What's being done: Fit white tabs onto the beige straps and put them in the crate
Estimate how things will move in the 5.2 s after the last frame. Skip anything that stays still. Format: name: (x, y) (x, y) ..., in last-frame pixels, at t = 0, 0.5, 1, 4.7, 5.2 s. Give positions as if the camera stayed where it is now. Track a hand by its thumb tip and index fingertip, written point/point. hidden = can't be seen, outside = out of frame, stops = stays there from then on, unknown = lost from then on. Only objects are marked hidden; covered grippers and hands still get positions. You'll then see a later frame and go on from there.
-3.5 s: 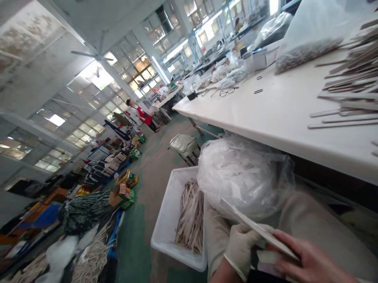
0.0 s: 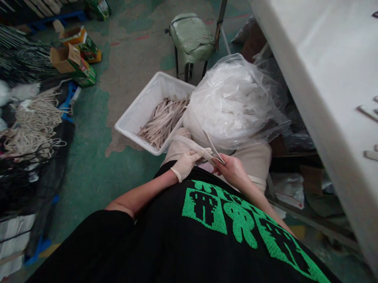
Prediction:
long beige strap: (204, 153) (214, 158) (210, 160) hidden hidden
left hand: (204, 150)/(208, 149) (209, 151)/(215, 152) (200, 151)/(210, 161) unknown
right hand: (212, 159)/(216, 169) (222, 154)/(216, 156) (214, 165)/(209, 163) unknown

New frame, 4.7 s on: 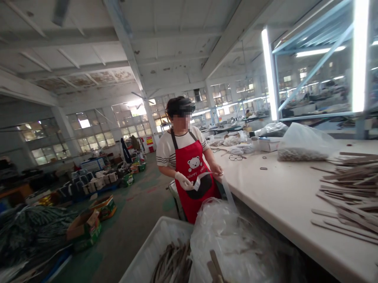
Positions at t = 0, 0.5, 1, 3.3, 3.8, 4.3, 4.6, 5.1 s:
black loop band with clip: hidden hidden hidden outside outside outside (318, 255) (267, 267)

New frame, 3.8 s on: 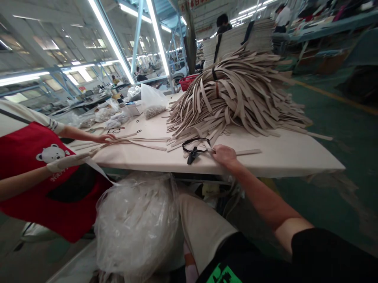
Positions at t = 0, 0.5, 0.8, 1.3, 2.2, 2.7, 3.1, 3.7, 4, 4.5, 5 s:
long beige strap: (242, 153) (188, 210) (194, 210) (211, 220) (227, 206) (277, 217) (252, 226) (196, 226) (195, 219) (188, 218) (148, 253)
black loop band with clip: (194, 149) (194, 149) (174, 167) (159, 200) (163, 197) (171, 190) (220, 188) hidden hidden hidden hidden
left hand: (80, 141)/(91, 142) (180, 207)/(189, 202) (171, 190)/(172, 182) (163, 197)/(172, 192) (173, 204)/(165, 196) (174, 191)/(175, 189) (219, 194)/(215, 181) (145, 215)/(140, 211) (140, 217)/(141, 217) (142, 252)/(144, 248) outside
right hand: (211, 153)/(213, 155) (195, 212)/(190, 211) (209, 219)/(208, 223) (245, 220)/(247, 225) (229, 216)/(239, 224) (267, 215)/(276, 225) (252, 227)/(259, 239) (201, 226)/(207, 236) (199, 224)/(205, 232) (189, 224)/(192, 231) (144, 272)/(148, 280)

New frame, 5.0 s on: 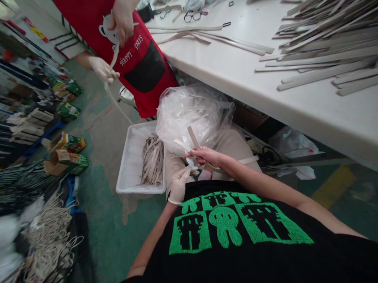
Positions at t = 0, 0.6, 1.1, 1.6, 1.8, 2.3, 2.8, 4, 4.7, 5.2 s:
long beige strap: (194, 145) (191, 148) (203, 147) (187, 167) (187, 169) (185, 164) (177, 166) (176, 165) (178, 169) (164, 169)
translucent white tab sleeve: (190, 164) (197, 167) (131, 171) (166, 164) (166, 162) (160, 172) (155, 165) (152, 169) (153, 168) (132, 166)
left hand: (191, 170)/(196, 169) (196, 168)/(197, 170) (84, 178)/(94, 174) (162, 163)/(164, 162) (165, 163)/(168, 161) (172, 161)/(172, 161) (164, 163)/(166, 163) (168, 167)/(173, 164) (166, 167)/(169, 165) (140, 166)/(145, 162)
right hand: (188, 152)/(188, 157) (191, 150)/(192, 154) (195, 152)/(198, 159) (192, 172)/(196, 179) (193, 173)/(194, 176) (189, 168)/(193, 172) (183, 168)/(192, 171) (183, 167)/(191, 170) (185, 169)/(195, 173) (181, 173)/(191, 178)

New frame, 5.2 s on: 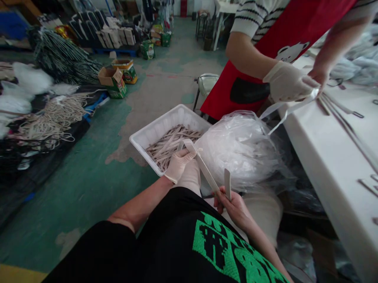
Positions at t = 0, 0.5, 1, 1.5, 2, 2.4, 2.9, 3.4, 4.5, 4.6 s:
long beige strap: (207, 173) (221, 187) (216, 190) (223, 196) (221, 196) (224, 197) (228, 206) (224, 198) (245, 200) (245, 200)
translucent white tab sleeve: (188, 145) (191, 165) (194, 158) (192, 171) (193, 173) (193, 173) (197, 177) (196, 176) (243, 188) (244, 190)
left hand: (197, 153)/(198, 152) (201, 167)/(204, 167) (201, 164)/(200, 161) (202, 178)/(207, 179) (206, 181)/(211, 180) (205, 182)/(210, 181) (216, 192)/(221, 196) (211, 188)/(219, 201) (229, 200)/(227, 198) (232, 204)/(228, 201)
right hand: (216, 191)/(214, 200) (238, 197)/(232, 191) (234, 199)/(228, 192) (241, 206)/(231, 201) (241, 210)/(230, 205) (246, 215)/(235, 207) (234, 217)/(233, 196) (227, 201)/(224, 203) (275, 189)/(259, 179) (276, 189)/(260, 179)

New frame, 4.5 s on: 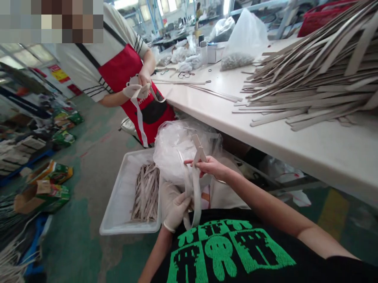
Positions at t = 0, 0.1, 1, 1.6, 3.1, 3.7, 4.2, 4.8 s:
long beige strap: (196, 185) (196, 185) (200, 173) (203, 166) (195, 192) (203, 160) (205, 190) (213, 163)
translucent white tab sleeve: (189, 179) (190, 180) (207, 194) hidden (79, 189) hidden hidden hidden
left hand: (191, 196)/(195, 193) (194, 197)/(197, 194) (199, 167)/(198, 160) (205, 174)/(211, 177) (83, 200)/(71, 191) (212, 191)/(211, 186) (188, 184)/(193, 184) (195, 155)/(195, 154)
right hand: (194, 165)/(188, 165) (196, 164)/(190, 164) (196, 175)/(196, 177) (200, 171)/(202, 176) (207, 180)/(207, 182) (196, 154)/(188, 165) (218, 148)/(210, 153) (215, 170)/(213, 175)

